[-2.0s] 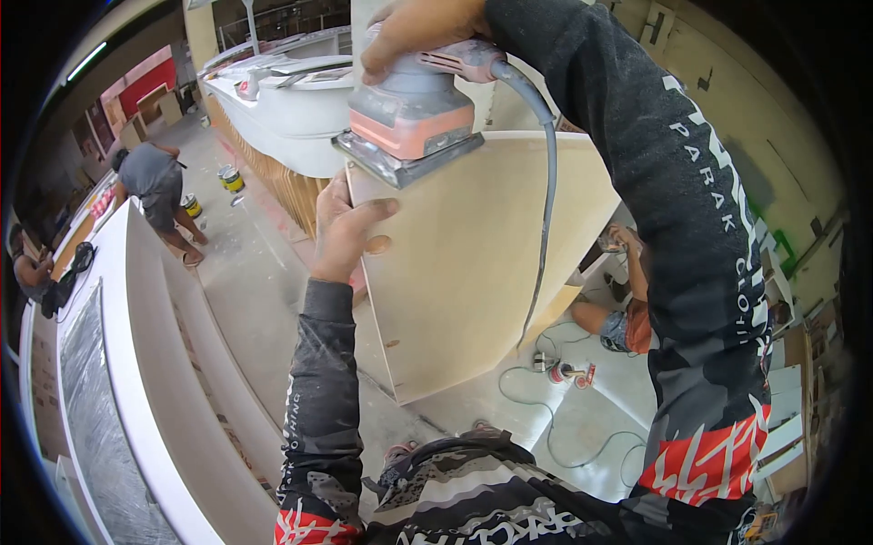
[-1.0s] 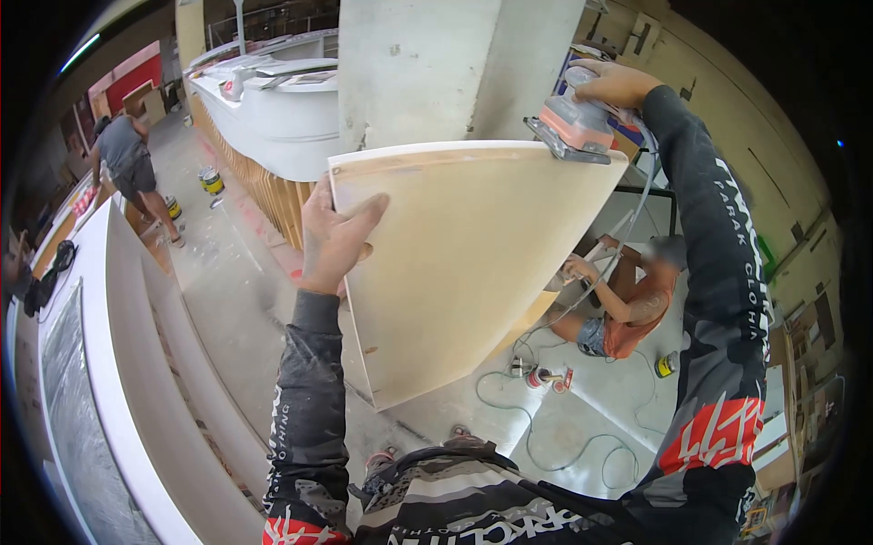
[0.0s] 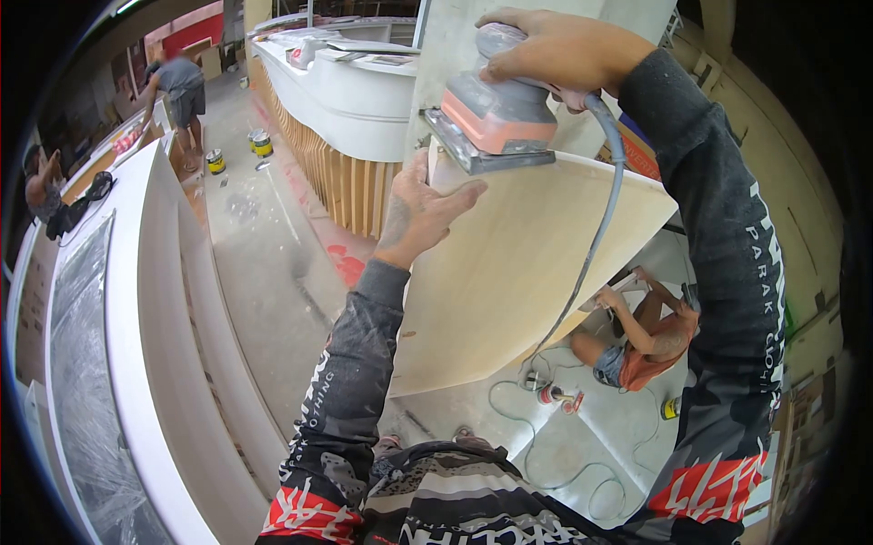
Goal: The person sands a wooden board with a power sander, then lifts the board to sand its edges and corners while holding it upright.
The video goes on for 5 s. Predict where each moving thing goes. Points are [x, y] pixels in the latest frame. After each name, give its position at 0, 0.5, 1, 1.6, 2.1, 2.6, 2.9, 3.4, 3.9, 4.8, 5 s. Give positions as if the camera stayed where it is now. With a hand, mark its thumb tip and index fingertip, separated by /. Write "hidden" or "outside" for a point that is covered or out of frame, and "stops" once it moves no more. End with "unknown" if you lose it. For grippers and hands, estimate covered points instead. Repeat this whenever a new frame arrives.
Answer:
orange and gray power sander: [496, 112] [502, 109] [492, 113] [503, 122] [559, 135] [631, 161] [581, 139] [488, 112] [591, 133] [669, 173] [659, 165]
large plywood board with white edge: [502, 266] [501, 265] [500, 263] [498, 271] [518, 261] [514, 257] [517, 261] [513, 261] [530, 253] [540, 242] [538, 243]
left hand: [485, 188]/[459, 168] [486, 182]/[450, 158] [486, 180]/[458, 158] [478, 183]/[451, 157] [475, 181]/[454, 161] [468, 184]/[446, 157] [470, 176]/[446, 151] [478, 179]/[444, 158] [476, 176]/[451, 150] [433, 179]/[407, 162] [433, 182]/[408, 167]
right hand: [493, 74]/[498, 28] [501, 67]/[498, 31] [491, 77]/[494, 34] [497, 86]/[499, 43] [567, 97]/[561, 54] [642, 136]/[637, 99] [589, 111]/[583, 68] [483, 64]/[491, 53] [600, 103]/[593, 69] [677, 155]/[672, 125] [664, 143]/[658, 110]

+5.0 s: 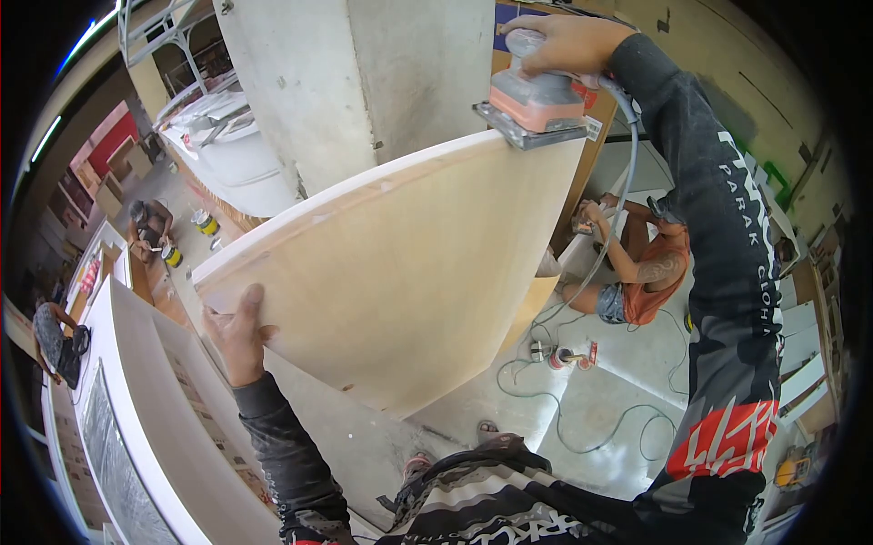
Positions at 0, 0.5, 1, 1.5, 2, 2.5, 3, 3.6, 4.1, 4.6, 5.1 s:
orange and gray power sander: [536, 99] [465, 112] [484, 114] [494, 125] [320, 186] [476, 114] [573, 96] [506, 106] [572, 95] [572, 93] [492, 106]
large plywood board with white edge: [409, 275] [403, 276] [403, 279] [394, 288] [402, 291] [412, 279] [424, 260] [422, 258] [422, 256] [424, 255] [410, 264]
left hand: [254, 284]/[240, 271] [256, 282]/[238, 265] [256, 285]/[238, 268] [254, 283]/[238, 265] [266, 271]/[244, 251] [261, 274]/[242, 258] [241, 285]/[225, 269] [235, 289]/[216, 274] [232, 293]/[218, 280] [236, 291]/[221, 277] [237, 283]/[222, 272]
right hand: [526, 69]/[506, 30] [458, 78]/[444, 34] [478, 84]/[457, 30] [486, 89]/[457, 34] [276, 138]/[303, 112] [468, 76]/[452, 27] [571, 74]/[550, 37] [495, 72]/[487, 45] [569, 73]/[548, 43] [570, 73]/[546, 39] [480, 68]/[466, 38]

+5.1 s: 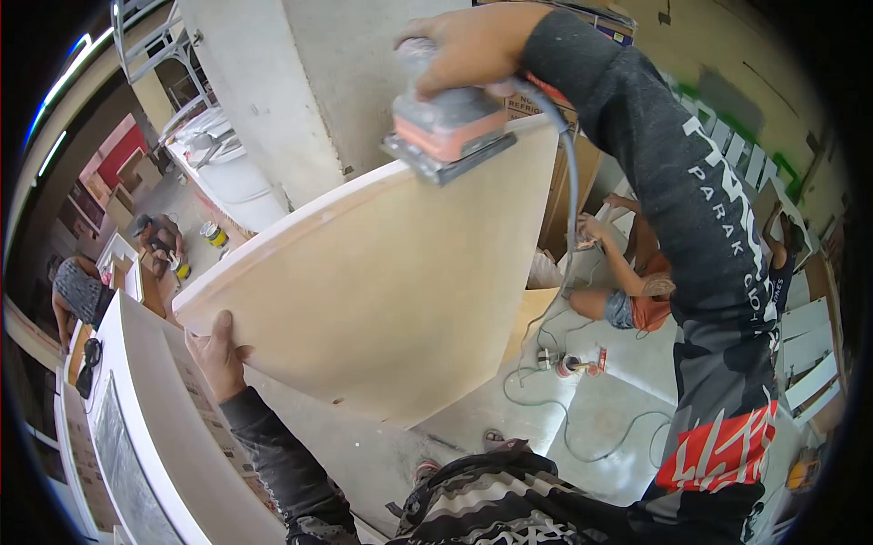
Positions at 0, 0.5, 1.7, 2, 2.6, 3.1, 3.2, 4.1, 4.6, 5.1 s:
orange and gray power sander: [447, 127] [374, 154] [430, 131] [333, 169] [195, 259] [390, 140] [430, 126] [487, 111] [454, 120] [414, 137]
large plywood board with white edge: [389, 286] [388, 289] [378, 308] [358, 328] [337, 343] [362, 322] [371, 313] [381, 300] [375, 306] [376, 309]
left hand: [223, 311]/[212, 299] [224, 305]/[210, 290] [235, 311]/[224, 300] [244, 306]/[229, 292] [245, 297]/[227, 274] [246, 301]/[230, 283] [248, 306]/[237, 293] [236, 303]/[225, 289] [239, 297]/[225, 282] [239, 295]/[232, 281]
right hand: [425, 89]/[418, 55] [340, 117]/[338, 91] [415, 100]/[390, 51] [301, 144]/[286, 88] [150, 251]/[151, 183] [365, 116]/[352, 59] [412, 101]/[395, 48] [476, 82]/[451, 38] [438, 98]/[414, 48] [401, 110]/[373, 57]

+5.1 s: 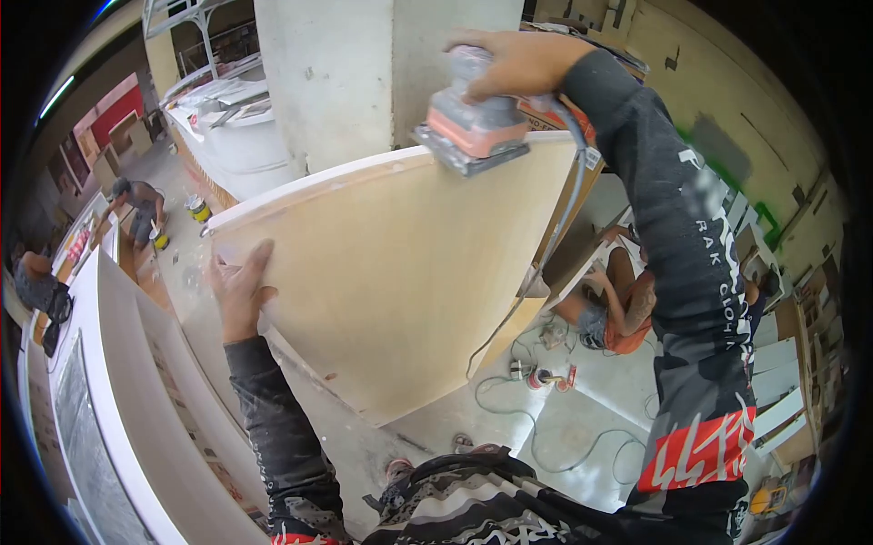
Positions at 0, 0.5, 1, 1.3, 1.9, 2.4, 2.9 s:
orange and gray power sander: [475, 125] [381, 140] [324, 159] [470, 120] [476, 121] [284, 171] [437, 127]
large plywood board with white edge: [402, 279] [391, 288] [385, 291] [397, 283] [415, 279] [384, 292] [395, 291]
left hand: [264, 244]/[254, 231] [270, 244]/[248, 223] [267, 244]/[247, 222] [268, 270]/[257, 237] [250, 255]/[234, 239] [270, 247]/[252, 219] [270, 246]/[252, 226]
right hand: [474, 99]/[450, 49] [362, 115]/[348, 56] [295, 137]/[286, 86] [459, 96]/[444, 48] [466, 100]/[455, 76] [241, 153]/[241, 104] [433, 98]/[414, 48]

